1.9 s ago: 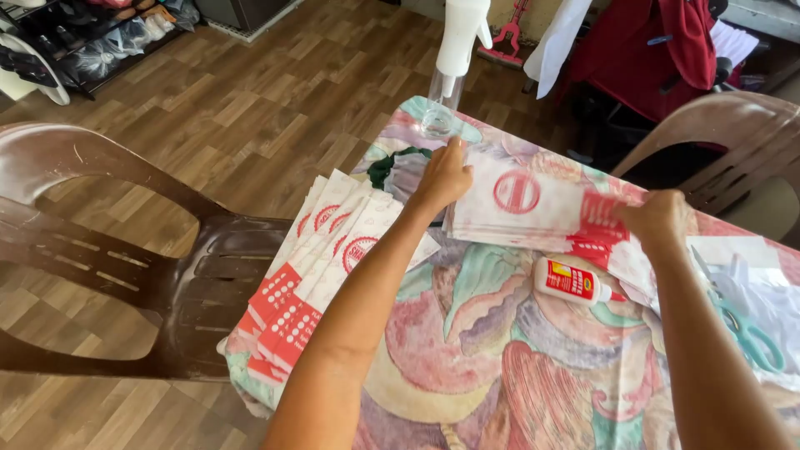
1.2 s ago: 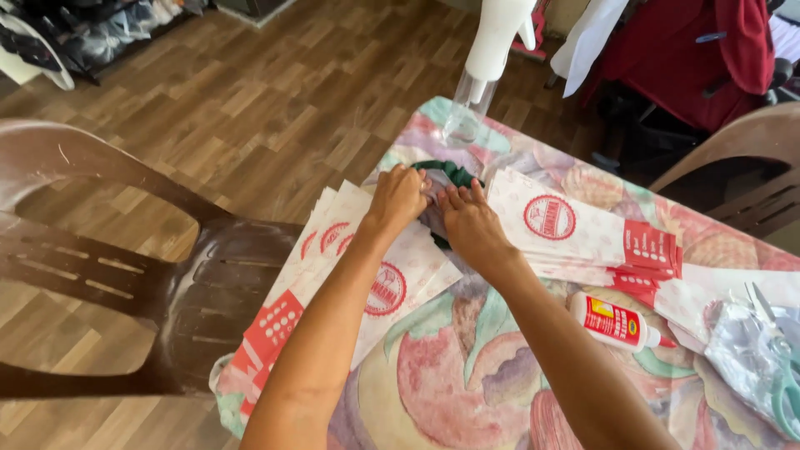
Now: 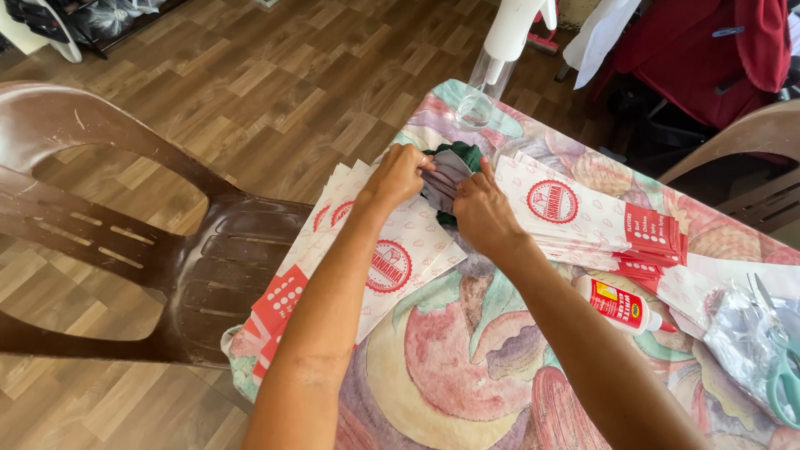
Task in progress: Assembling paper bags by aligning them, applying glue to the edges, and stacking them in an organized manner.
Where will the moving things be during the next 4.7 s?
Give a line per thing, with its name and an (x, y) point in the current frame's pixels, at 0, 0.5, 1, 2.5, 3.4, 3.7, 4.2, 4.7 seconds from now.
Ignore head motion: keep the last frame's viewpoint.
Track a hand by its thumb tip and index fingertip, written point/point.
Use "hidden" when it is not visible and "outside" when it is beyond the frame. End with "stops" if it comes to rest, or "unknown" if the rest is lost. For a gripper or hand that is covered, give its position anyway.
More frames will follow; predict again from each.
shawarma paper bag: hidden hidden hidden (565, 432) outside outside outside outside
shawarma paper bag: hidden hidden hidden (536, 399) outside stops
shawarma paper bag: hidden hidden hidden (497, 355) (508, 385) stops
left hand: (419, 172)/(435, 174) (441, 177)/(435, 172) (435, 177)/(435, 179) (546, 419)/(533, 363) outside outside outside outside
right hand: (459, 199)/(463, 200) (439, 197)/(451, 169) (442, 215)/(449, 186) outside outside outside outside outside

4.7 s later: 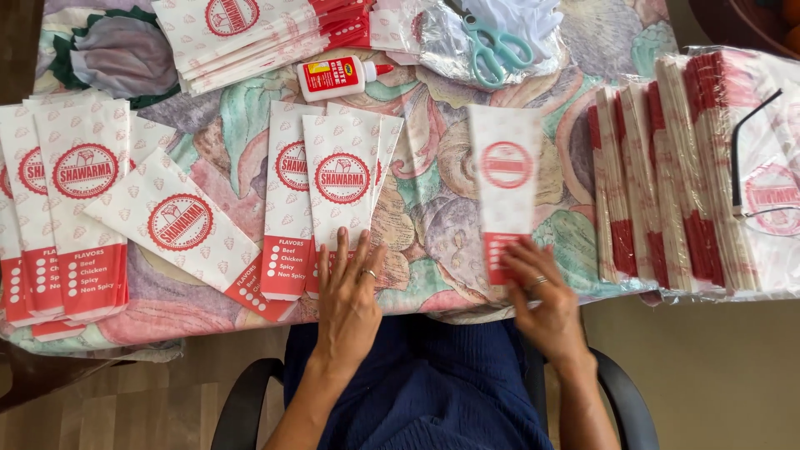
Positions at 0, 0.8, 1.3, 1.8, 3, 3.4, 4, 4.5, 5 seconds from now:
shawarma paper bag: (506, 194) (552, 194) (552, 194) (552, 194) (560, 187) stops
shawarma paper bag: (341, 204) (457, 205) (458, 204) (458, 196) (500, 190) (516, 194) stops
shawarma paper bag: (385, 162) (385, 162) (385, 162) (385, 162) (385, 162) (385, 162) (353, 194) (432, 202) (435, 200)
shawarma paper bag: (289, 195) (289, 195) (289, 195) (289, 195) (289, 195) (289, 195) (301, 191) (366, 196) (364, 193)
shawarma paper bag: (200, 238) (200, 238) (200, 238) (200, 238) (200, 238) (200, 238) (200, 238) (279, 240) (275, 240)
left hand: (361, 281)/(381, 249) (453, 298)/(456, 287) (468, 303)/(461, 294) (459, 283)/(460, 283) (515, 278)/(516, 254) (527, 273)/(526, 252) (331, 255)/(335, 209) (381, 261)/(383, 221) (443, 304)/(441, 295)
right hand: (509, 280)/(501, 256) (474, 301)/(475, 293) (472, 301)/(470, 299) (476, 286)/(480, 287) (567, 273)/(565, 253) (571, 275)/(569, 254) (524, 267)/(520, 252) (452, 287)/(443, 268) (457, 309)/(455, 296)

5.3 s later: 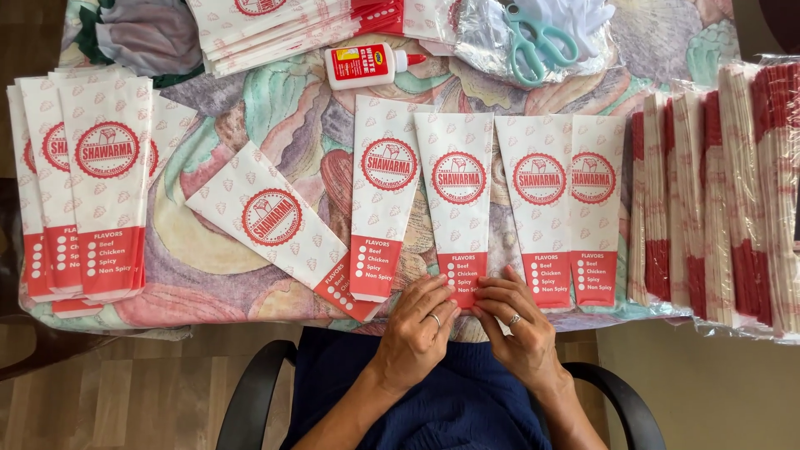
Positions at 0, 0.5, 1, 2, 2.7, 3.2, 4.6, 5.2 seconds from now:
shawarma paper bag: (460, 206) (457, 204) (490, 206) (499, 205) stops
shawarma paper bag: (384, 193) (384, 193) (384, 193) (438, 202) (442, 199) (443, 202) (447, 219) (443, 222)
shawarma paper bag: (290, 235) (290, 235) (290, 235) (335, 247) (283, 228) (283, 228) (374, 215) (378, 219)
left hand: (460, 306)/(456, 303) (442, 295)/(459, 281) (481, 301)/(498, 284) (382, 282)/(384, 240) (440, 308)/(440, 294) (439, 296)/(437, 294) (400, 298)/(409, 265) (395, 323)/(396, 312)
right hand: (472, 310)/(475, 307) (490, 297)/(479, 296) (533, 297)/(535, 275) (423, 321)/(420, 289) (456, 314)/(454, 298) (452, 301)/(454, 302) (456, 311)/(452, 301) (405, 322)/(408, 317)

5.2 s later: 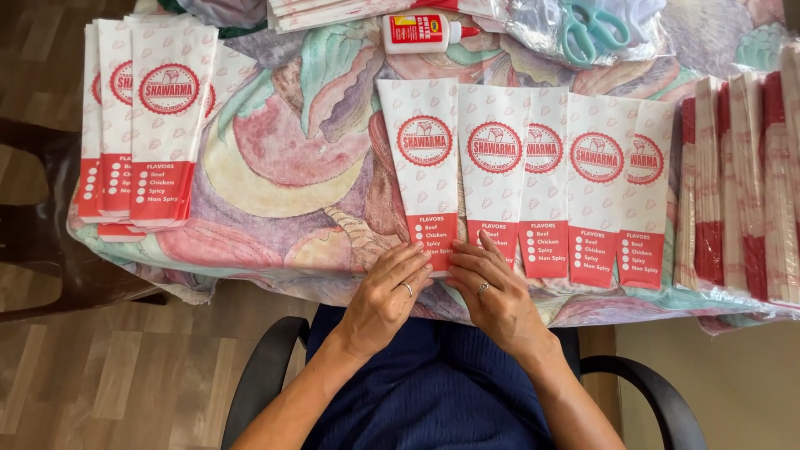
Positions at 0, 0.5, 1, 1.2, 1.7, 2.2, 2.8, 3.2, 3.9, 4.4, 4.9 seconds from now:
shawarma paper bag: (426, 170) (436, 169) (437, 170) (437, 170) (436, 171) (432, 176) (447, 179) (440, 176) (436, 167) stops
shawarma paper bag: (166, 120) (166, 120) (166, 120) (166, 120) (166, 120) (203, 119) (384, 161) stops
left hand: (432, 279)/(435, 267) (429, 272)/(430, 264) (418, 263)/(431, 250) (417, 263)/(436, 246) (416, 267)/(440, 240) (215, 166)/(185, 129) (432, 229)/(393, 179) (438, 244)/(401, 182) (374, 267)/(370, 253) (381, 270)/(379, 255) (369, 271)/(367, 251)
right hand: (445, 276)/(448, 270) (443, 271)/(446, 269) (452, 264)/(449, 260) (484, 264)/(482, 249) (482, 265)/(482, 249) (446, 275)/(442, 246) (433, 276)/(429, 246) (430, 275)/(428, 247) (427, 273)/(426, 247) (428, 272)/(427, 247) (401, 275)/(399, 255)

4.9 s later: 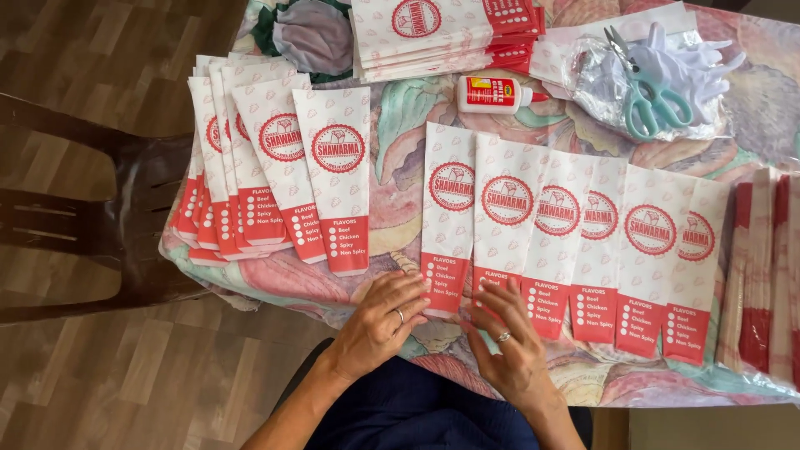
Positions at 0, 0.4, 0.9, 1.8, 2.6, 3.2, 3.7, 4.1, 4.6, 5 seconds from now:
shawarma paper bag: (340, 176) (340, 176) (340, 176) (340, 176) (340, 175) (408, 200) (416, 203) stops
left hand: (428, 318)/(432, 301) (429, 315)/(432, 299) (433, 301)/(430, 301) (436, 302)/(448, 283) (374, 259)/(381, 220) (412, 284)/(427, 250) (418, 288)/(433, 254) (399, 295)/(441, 266) (400, 290)/(430, 273) (389, 309)/(392, 291)
right hand: (460, 326)/(464, 310) (446, 318)/(448, 309) (449, 307)/(450, 312) (507, 311)/(508, 295) (536, 320)/(538, 298) (475, 312)/(477, 289) (442, 305)/(440, 277) (492, 317)/(494, 294) (480, 312)/(486, 292) (410, 315)/(413, 307)

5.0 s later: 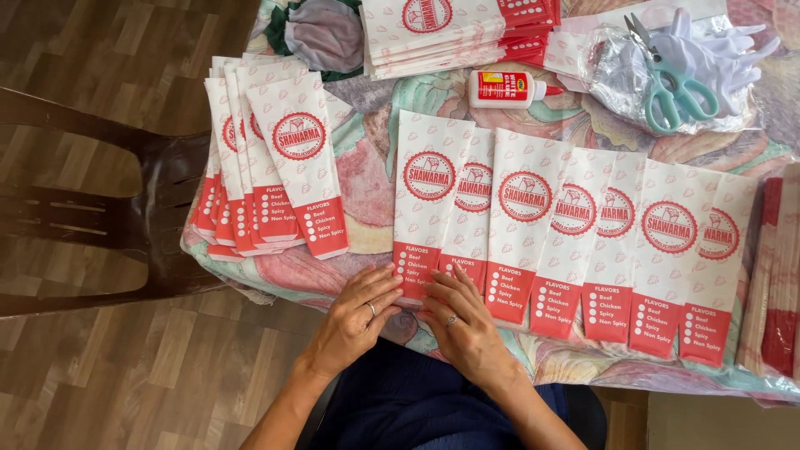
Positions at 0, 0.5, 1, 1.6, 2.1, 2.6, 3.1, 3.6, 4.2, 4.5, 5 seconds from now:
shawarma paper bag: (306, 164) (306, 164) (306, 164) (350, 179) (367, 200) stops
left hand: (400, 305)/(403, 288) (402, 292)/(400, 292) (405, 288)/(404, 273) (345, 267)/(348, 241) (381, 289)/(373, 263) (350, 289)/(354, 284) (354, 287)/(353, 284) (356, 279)/(349, 281) (348, 276)/(356, 275) (311, 220)/(277, 196) (266, 221)/(266, 217)
right hand: (420, 312)/(423, 304) (417, 300)/(420, 304) (421, 297)/(420, 295) (419, 298)/(406, 278) (421, 301)/(405, 279) (366, 297)/(370, 291) (366, 289)/(371, 292) (369, 285)/(372, 291) stops

